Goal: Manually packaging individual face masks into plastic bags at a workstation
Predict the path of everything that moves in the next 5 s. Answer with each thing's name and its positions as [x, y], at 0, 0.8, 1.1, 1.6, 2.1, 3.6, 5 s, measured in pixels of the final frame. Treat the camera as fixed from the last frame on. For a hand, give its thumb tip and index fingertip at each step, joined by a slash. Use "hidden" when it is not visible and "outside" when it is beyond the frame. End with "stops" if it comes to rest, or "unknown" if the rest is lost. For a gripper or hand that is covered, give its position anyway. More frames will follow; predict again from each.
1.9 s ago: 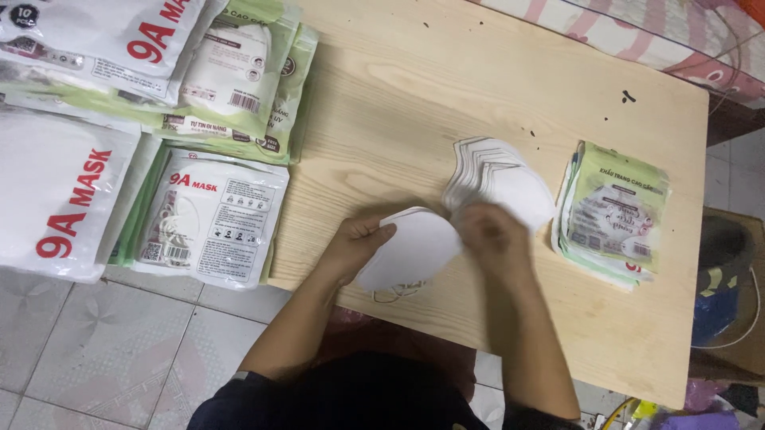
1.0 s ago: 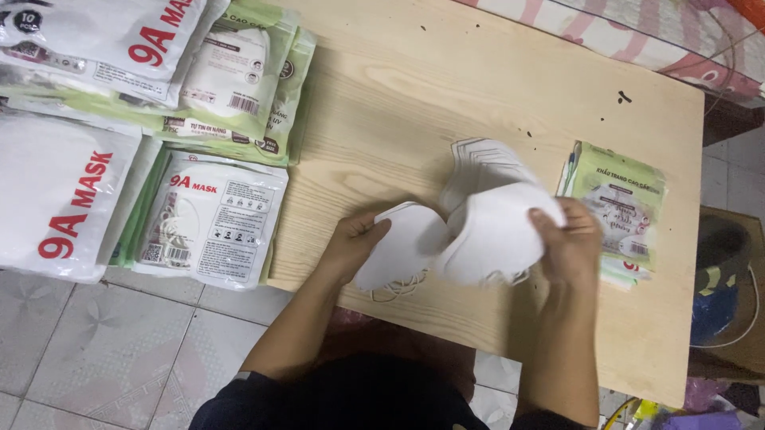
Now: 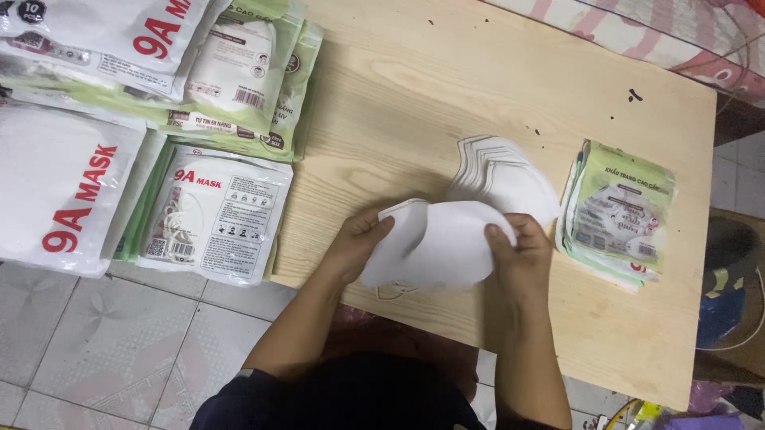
white folded face mask: [521, 193] [503, 202] [504, 200] [522, 198] [411, 253] hidden hidden
white folded face mask: hidden hidden hidden hidden [516, 197] [416, 252] hidden
right hand: [495, 224]/[501, 220] [526, 193]/[547, 183] [528, 198]/[547, 188] [565, 196]/[573, 194] [436, 230]/[438, 223] [449, 225]/[452, 218] [560, 196]/[573, 197]

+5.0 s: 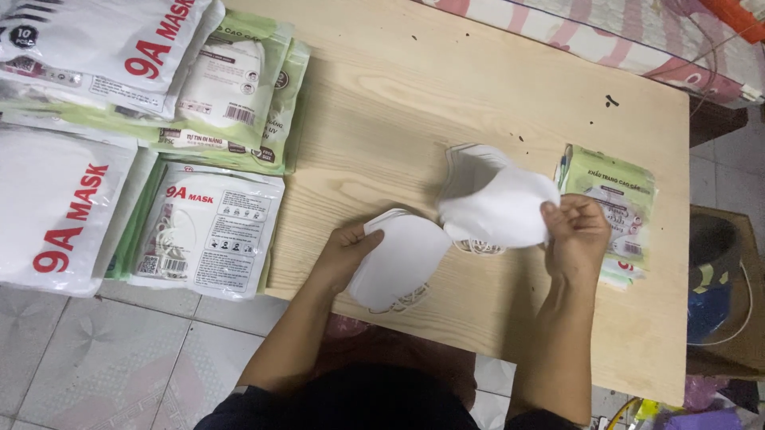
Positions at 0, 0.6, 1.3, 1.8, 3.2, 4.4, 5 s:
stack of white face masks: [398, 259] [399, 262] [392, 301] [410, 275] [424, 218] [403, 226] [406, 230]
white folded face mask: [502, 209] [402, 264] hidden hidden hidden hidden hidden
left hand: [382, 235]/[389, 232] [386, 239]/[391, 234] [368, 253]/[374, 233] [383, 262]/[388, 237] [399, 182]/[391, 153] [395, 180]/[412, 183] [394, 180]/[413, 182]
right hand: [546, 202]/[559, 202] [427, 242]/[436, 232] [406, 291]/[414, 263] [414, 292]/[422, 275] [430, 222]/[439, 205] [436, 232]/[428, 221] [433, 236]/[425, 220]

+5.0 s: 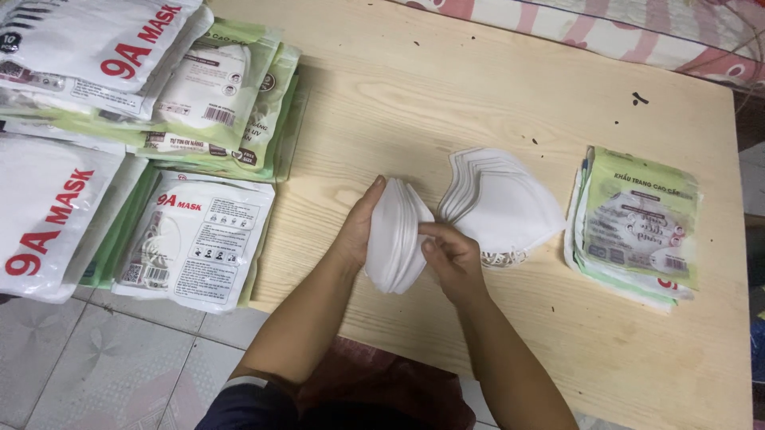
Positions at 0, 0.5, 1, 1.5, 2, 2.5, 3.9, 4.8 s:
stack of white face masks: [398, 235] [397, 236] [398, 235] [397, 236] [399, 237] [401, 240] [406, 240] [421, 272]
left hand: [385, 181]/[408, 186] [385, 181]/[409, 186] [388, 183]/[411, 187] [387, 180]/[407, 184] [390, 182]/[408, 187] [391, 182]/[408, 190] [398, 186]/[396, 195] [431, 278]/[419, 249]
right hand: [426, 242]/[418, 225] [422, 242]/[420, 212] [429, 244]/[426, 218] [432, 243]/[422, 222] [428, 239]/[425, 211] [425, 240]/[427, 204] [423, 236]/[440, 191] [447, 292]/[457, 267]

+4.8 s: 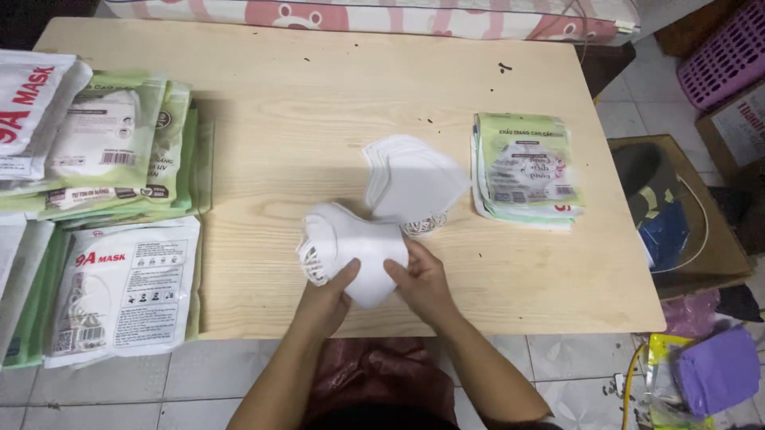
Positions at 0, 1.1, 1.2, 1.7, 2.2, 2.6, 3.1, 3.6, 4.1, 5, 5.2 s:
stack of white face masks: [355, 252] [313, 255] [314, 255] [217, 295] [307, 303] [448, 289] [424, 297] [387, 303] [380, 307] [340, 290] hidden
green plastic mask bag: [527, 161] [525, 168] [526, 168] [417, 266] [266, 258] [291, 274] [300, 268] [298, 268] [307, 269] [328, 279] [330, 285]
left hand: [364, 253]/[352, 235] [320, 262]/[300, 249] [320, 265]/[300, 252] [234, 309]/[208, 291] [314, 321]/[313, 314] [346, 327]/[324, 292] [337, 299]/[338, 287] [338, 295]/[337, 285] [334, 300]/[334, 280] [365, 314]/[365, 291] [380, 319]/[376, 306]
right hand: [380, 261]/[384, 238] [520, 217]/[526, 211] [529, 218]/[524, 212] [370, 229]/[371, 222] [342, 329]/[334, 308] [460, 294]/[464, 281] [438, 302]/[441, 276] [410, 294]/[400, 272] [398, 298]/[386, 275] [386, 314]/[384, 297] [379, 313]/[373, 304]

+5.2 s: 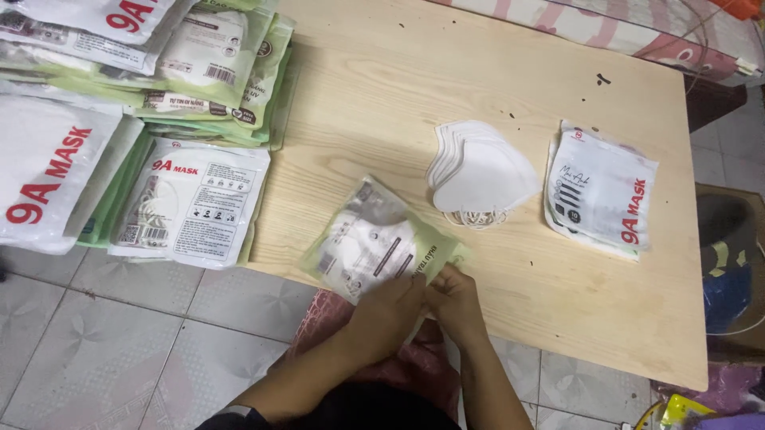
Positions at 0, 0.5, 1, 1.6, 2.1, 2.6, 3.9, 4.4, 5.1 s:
green plastic mask bag: [381, 248] [392, 318] [416, 295] [447, 271] [409, 261] [405, 266] [191, 199] stops
white folded face mask: [485, 176] [485, 176] [485, 176] [485, 176] [485, 176] [485, 176] [485, 176] [478, 168] [460, 185]
left hand: [423, 295]/[424, 281] [405, 305]/[413, 262] [378, 277]/[384, 275] [363, 287]/[370, 283] [396, 305]/[398, 294] [353, 283]/[380, 263] [190, 287]/[154, 271] [363, 207]/[360, 184] [404, 149]/[411, 139]
right hand: [418, 289]/[415, 280] [425, 312]/[414, 318] [447, 284]/[456, 289] [509, 269]/[508, 261] [476, 255]/[465, 272] [422, 279]/[426, 260] [258, 210]/[274, 211] [502, 159]/[517, 147] [465, 185]/[481, 169]

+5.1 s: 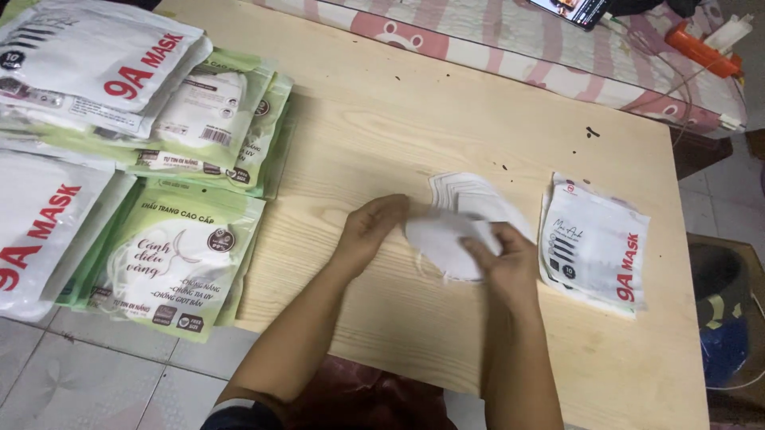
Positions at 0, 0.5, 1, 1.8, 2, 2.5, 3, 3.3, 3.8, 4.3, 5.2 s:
white folded face mask: [452, 242] [420, 255] [419, 254] [401, 265] hidden hidden hidden hidden hidden hidden hidden
white folded face mask: hidden [486, 226] [485, 229] [435, 261] [423, 260] [421, 259] [418, 256] [405, 252] hidden hidden hidden
white folded face mask: hidden hidden hidden [490, 221] [490, 221] [490, 221] [517, 228] [473, 244] [430, 248] [418, 252] [420, 260]
left hand: [397, 209]/[403, 197] [403, 224]/[416, 223] [400, 219]/[413, 221] [405, 228]/[420, 231] [409, 227]/[423, 231] [405, 227]/[420, 231] [403, 222]/[416, 228] [398, 219]/[411, 222] [397, 218]/[410, 224] [400, 220]/[411, 227] [401, 229]/[410, 234]
right hand: [457, 244]/[472, 229] [498, 223]/[514, 215] [493, 230]/[512, 220] [458, 241]/[464, 243] [453, 243]/[458, 244] [489, 235]/[516, 217] [542, 224]/[549, 230] [491, 236]/[493, 233] [455, 233]/[461, 234] [470, 227]/[474, 224] [485, 237]/[541, 204]

